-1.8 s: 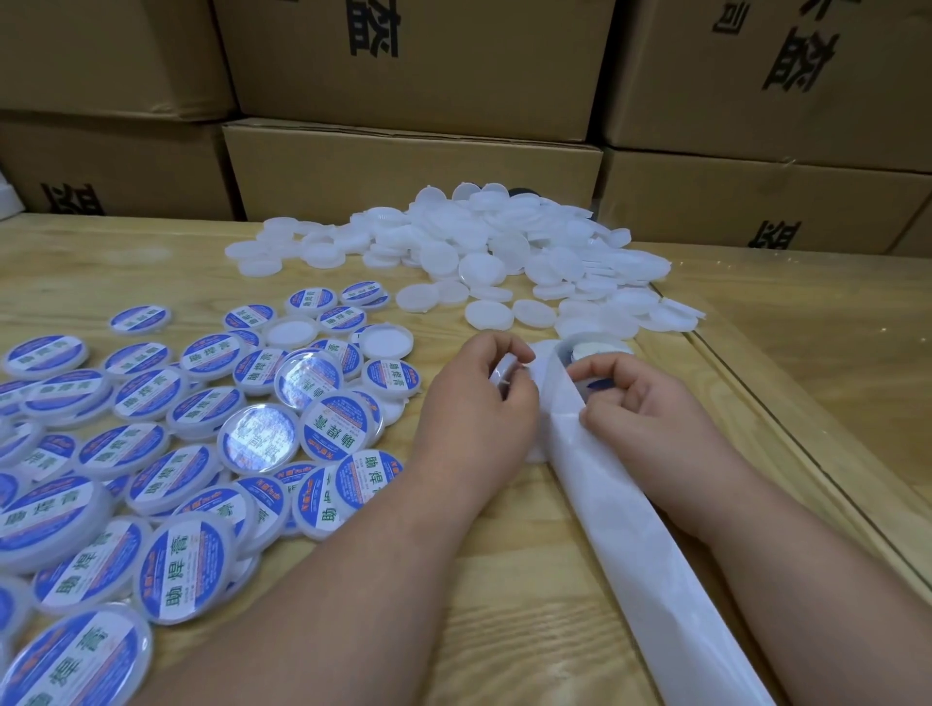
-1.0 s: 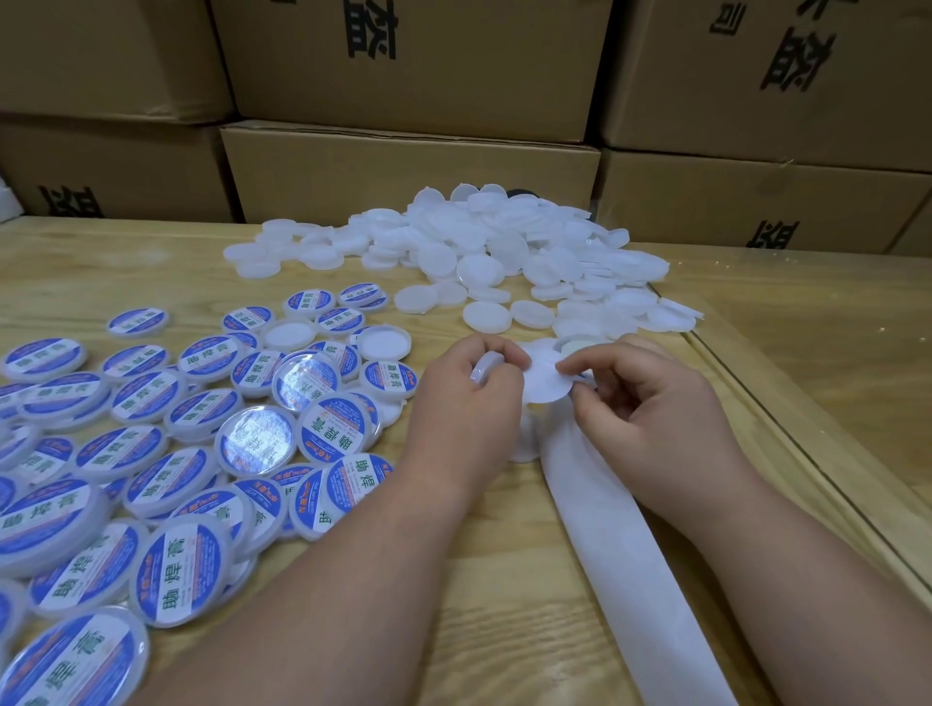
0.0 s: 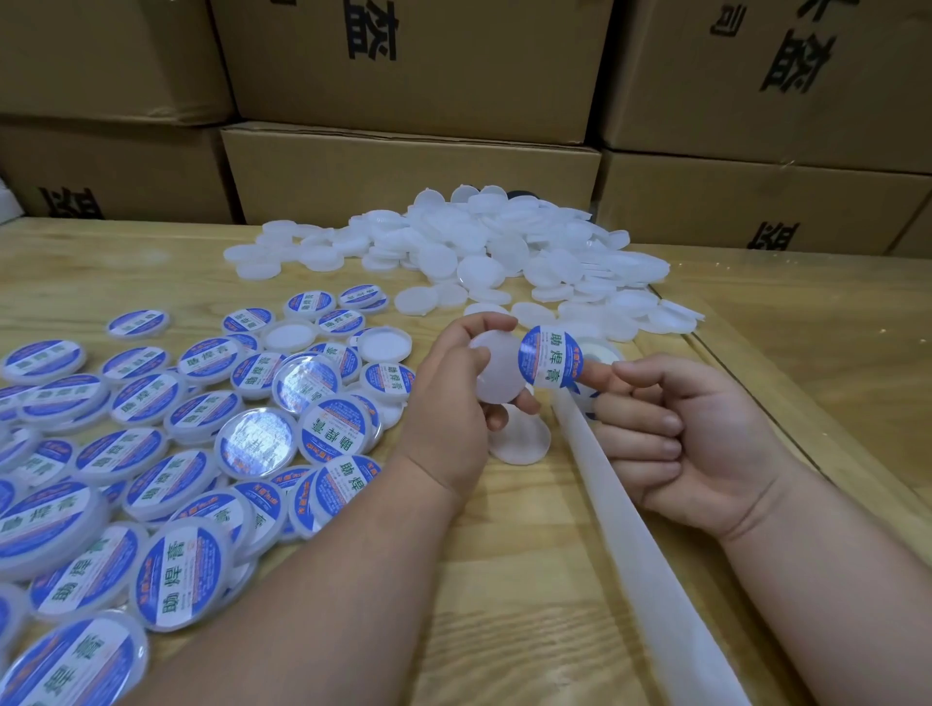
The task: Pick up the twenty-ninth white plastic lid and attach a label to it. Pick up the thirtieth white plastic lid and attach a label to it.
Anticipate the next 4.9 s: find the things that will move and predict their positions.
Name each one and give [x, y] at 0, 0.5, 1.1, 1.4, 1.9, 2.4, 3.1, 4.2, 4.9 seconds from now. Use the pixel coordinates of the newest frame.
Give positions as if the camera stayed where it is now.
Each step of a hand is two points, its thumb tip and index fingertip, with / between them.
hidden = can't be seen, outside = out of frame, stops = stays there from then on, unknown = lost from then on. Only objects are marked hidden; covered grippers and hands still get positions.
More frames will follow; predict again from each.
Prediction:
white plastic lid: [497, 367] [512, 372] [515, 375] [517, 376] [490, 355] [492, 362] [431, 331] [448, 371] [448, 371]
white plastic lid: [518, 438] [518, 438] [518, 438] [518, 438] [518, 438] [518, 438] [518, 438] hidden [530, 391]
round blue and white label: [550, 357] [522, 375] [522, 378] [521, 376] [490, 355] [494, 362] [431, 328] [448, 369] [448, 369]
left hand: [484, 361]/[519, 330] [510, 373]/[538, 338] [513, 359]/[543, 340] [508, 371]/[542, 342] [503, 361]/[512, 315] [460, 302]/[491, 337] [380, 306]/[479, 339] [558, 432]/[549, 388] [567, 376]/[557, 384]
right hand: [623, 380]/[574, 369] [607, 384]/[543, 383] [615, 378]/[535, 384] [620, 374]/[537, 380] [625, 379]/[546, 344] [621, 352]/[629, 386] [580, 367]/[590, 410] [569, 370]/[573, 404] [575, 411]/[569, 414]

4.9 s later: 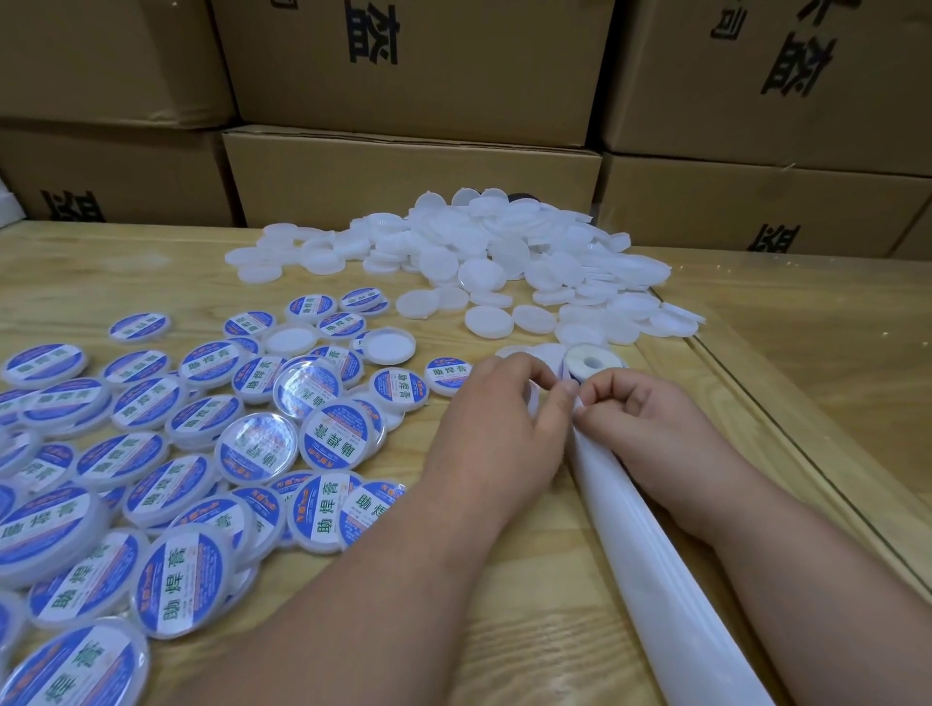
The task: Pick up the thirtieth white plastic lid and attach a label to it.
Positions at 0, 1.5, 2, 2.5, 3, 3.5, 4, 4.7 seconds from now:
white plastic lid: [533, 396] [527, 395] [525, 393] [530, 396] [531, 397] [528, 397] [478, 367] [495, 373]
round blue and white label: hidden hidden hidden hidden [564, 392] [571, 404] [529, 359] [555, 371]
left hand: [569, 380]/[559, 388] [557, 387]/[558, 365] [560, 386]/[553, 363] [576, 388]/[564, 364] [554, 387]/[568, 366] [568, 387]/[570, 385] [496, 362]/[521, 349] [513, 367]/[547, 365]
right hand: [577, 415]/[572, 419] [578, 427]/[537, 401] [562, 419]/[541, 411] [566, 415]/[554, 412] [579, 416]/[558, 408] [564, 402]/[551, 400] [620, 408]/[606, 381] [577, 390]/[576, 378]

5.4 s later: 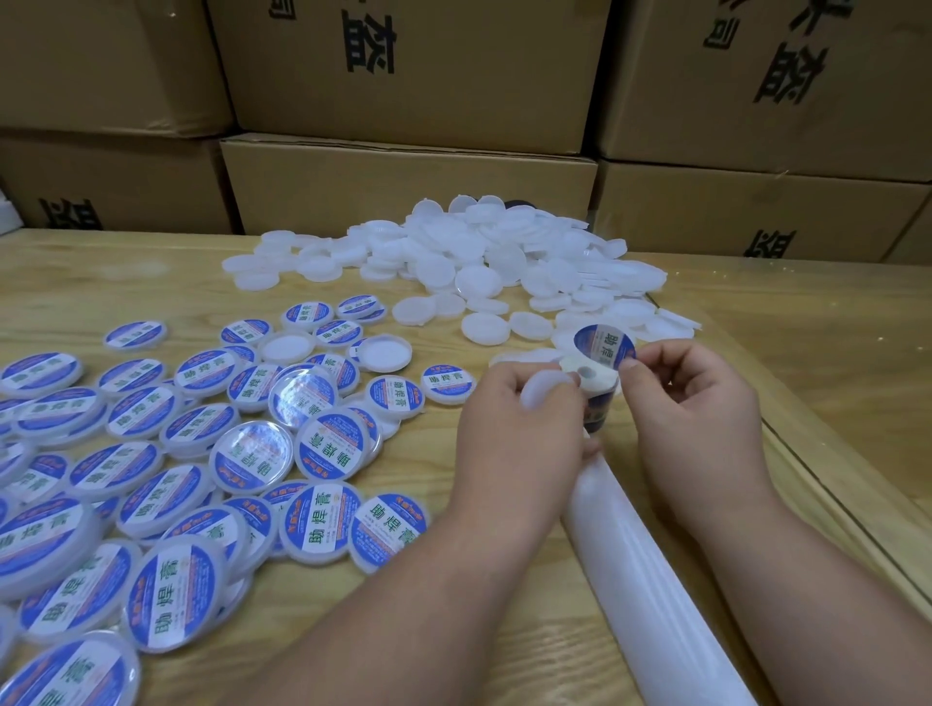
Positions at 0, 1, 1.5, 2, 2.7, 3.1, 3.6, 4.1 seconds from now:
white plastic lid: [546, 392] [512, 384] [519, 387] [516, 387] [500, 376] [395, 334] [245, 474] [245, 474]
label roll with trailing white backing strip: [588, 392] [588, 392] [588, 392] [588, 392] [588, 392] [589, 400] [578, 404] [571, 409]
round blue and white label: [604, 346] [530, 389] [526, 391] [521, 388] [500, 376] [395, 332] [245, 473] [245, 473]
left hand: [570, 399]/[571, 382] [498, 373]/[536, 346] [514, 376]/[545, 349] [501, 381]/[534, 351] [518, 333]/[511, 330] [456, 334]/[418, 314] [389, 363]/[331, 259] [505, 480]/[474, 396]
right hand: [627, 361]/[628, 367] [556, 393]/[587, 424] [553, 390]/[573, 426] [554, 393]/[550, 415] [615, 375]/[591, 373] [609, 373]/[591, 373] [600, 373]/[584, 378] [609, 378]/[585, 371]

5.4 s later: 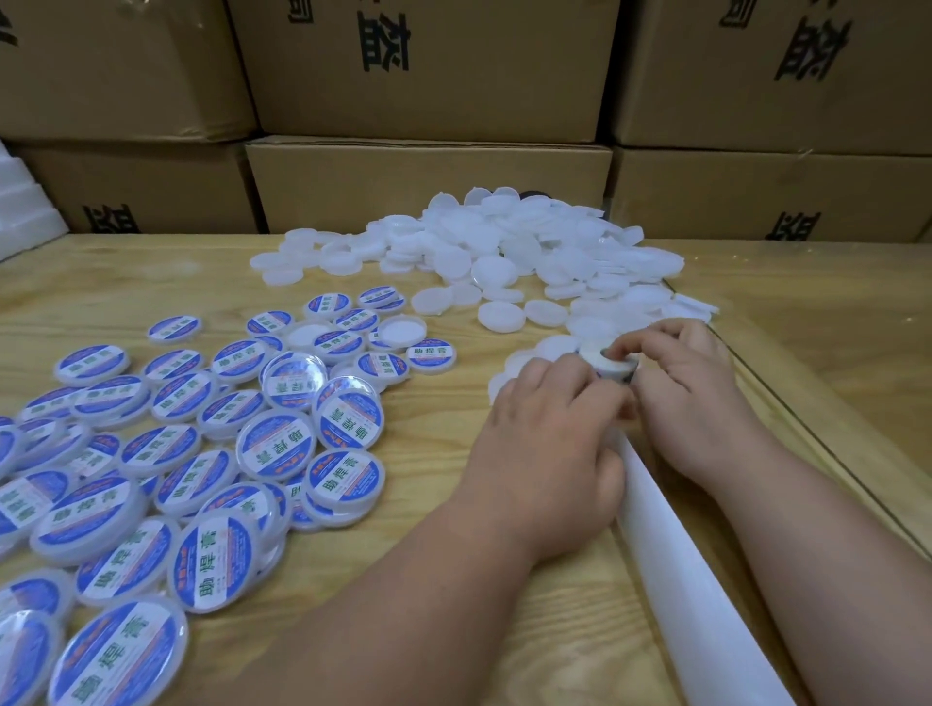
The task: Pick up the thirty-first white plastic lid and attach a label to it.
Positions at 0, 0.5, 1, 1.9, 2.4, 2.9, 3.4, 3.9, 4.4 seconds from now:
white plastic lid: [504, 389] [504, 389] [504, 389] [531, 409] [523, 388] [546, 403] stops
label roll with trailing white backing strip: [607, 367] [657, 369] stops
round blue and white label: hidden hidden hidden [603, 452] [595, 451] [593, 440] [598, 435] [598, 430] [589, 435]
left hand: [594, 452]/[618, 413] [658, 573]/[686, 581] [686, 596]/[707, 620] [547, 412]/[529, 355] [518, 406]/[549, 360] [586, 414]/[585, 396] [603, 413]/[594, 391] [610, 420]/[598, 378] [601, 425]/[596, 379]
right hand: [642, 374]/[604, 361] [666, 333]/[651, 358] [627, 383]/[686, 416] [613, 391]/[600, 417] [602, 386]/[607, 420] [602, 382]/[593, 408] [602, 405]/[585, 423] [600, 405]/[587, 426] [590, 400]/[584, 424]

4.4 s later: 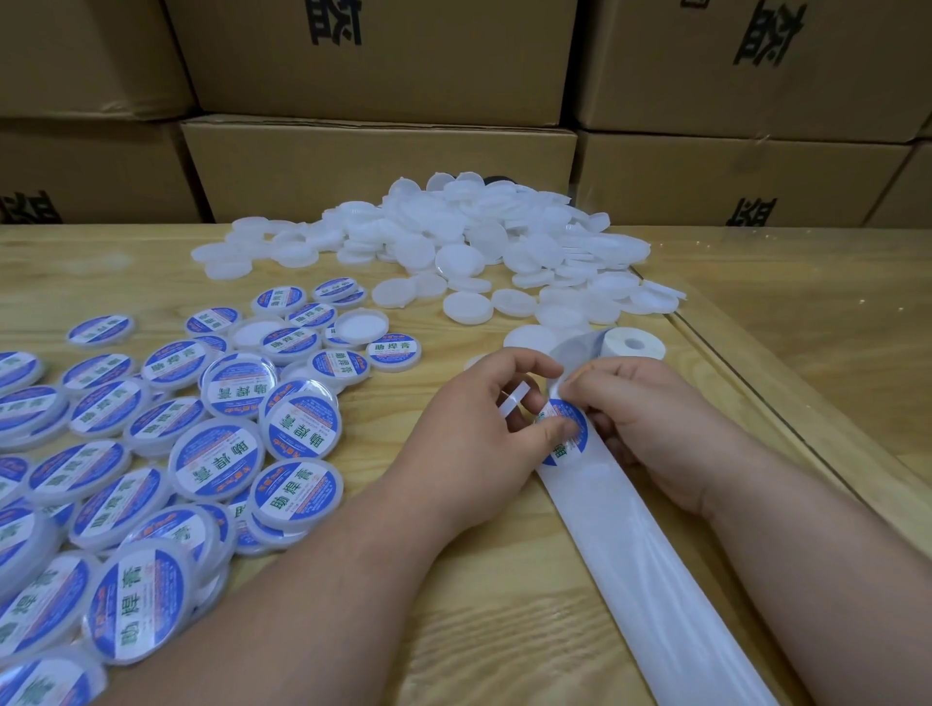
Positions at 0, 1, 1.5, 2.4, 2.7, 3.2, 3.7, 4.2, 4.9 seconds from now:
white plastic lid: [513, 399] [519, 413] [506, 402] [450, 370] [482, 394] [471, 384] [478, 369] [495, 377] [497, 378]
round blue and white label: [562, 432] [560, 407] [555, 406] [521, 354] [526, 345] [547, 334] [520, 371] [501, 380] [501, 379]
left hand: [574, 422]/[568, 373] [583, 412]/[550, 427] [546, 391]/[549, 421] [485, 360]/[508, 367] [482, 332]/[518, 366] [461, 365]/[482, 344] [454, 348]/[495, 321] [481, 371]/[515, 335] [483, 374]/[521, 341]
right hand: [562, 396]/[556, 421] [554, 387]/[552, 420] [555, 385]/[563, 414] [548, 373]/[553, 362] [544, 371]/[551, 368] [574, 359]/[576, 370] [551, 382]/[550, 397] [524, 386]/[530, 408] [529, 382]/[529, 401]

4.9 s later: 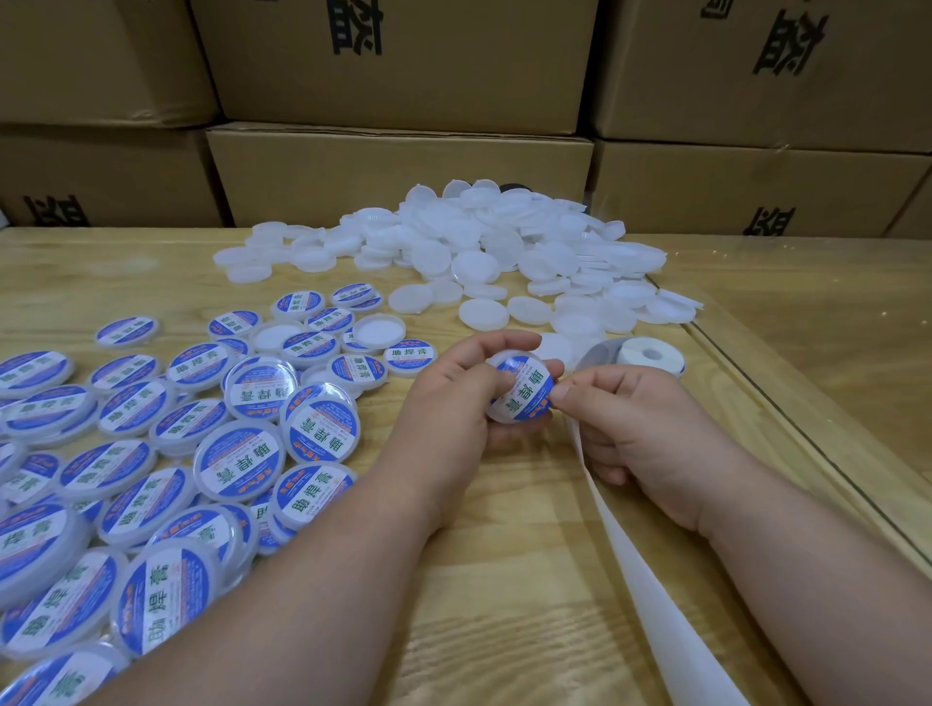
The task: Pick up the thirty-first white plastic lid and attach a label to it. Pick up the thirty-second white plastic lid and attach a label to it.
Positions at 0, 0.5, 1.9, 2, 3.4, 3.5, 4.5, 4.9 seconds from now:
white plastic lid: [515, 386] [492, 368] [380, 362] stops
white plastic lid: hidden hidden [502, 377] [511, 384] [514, 394] [515, 395] [512, 394] [507, 394]
round blue and white label: [520, 387] [493, 366] [380, 359] stops
left hand: [501, 382]/[540, 349] [528, 391]/[509, 330] [541, 417]/[543, 371] [544, 419]/[536, 383] [565, 386]/[539, 340] [562, 388]/[544, 348] [555, 384]/[550, 361] [536, 382]/[544, 366]
right hand: [547, 390]/[548, 409] [556, 390]/[526, 383] [590, 349]/[617, 393] [579, 356]/[616, 403] [548, 399]/[549, 406] [555, 405]/[549, 405] [541, 408]/[547, 404] [568, 418]/[546, 401]

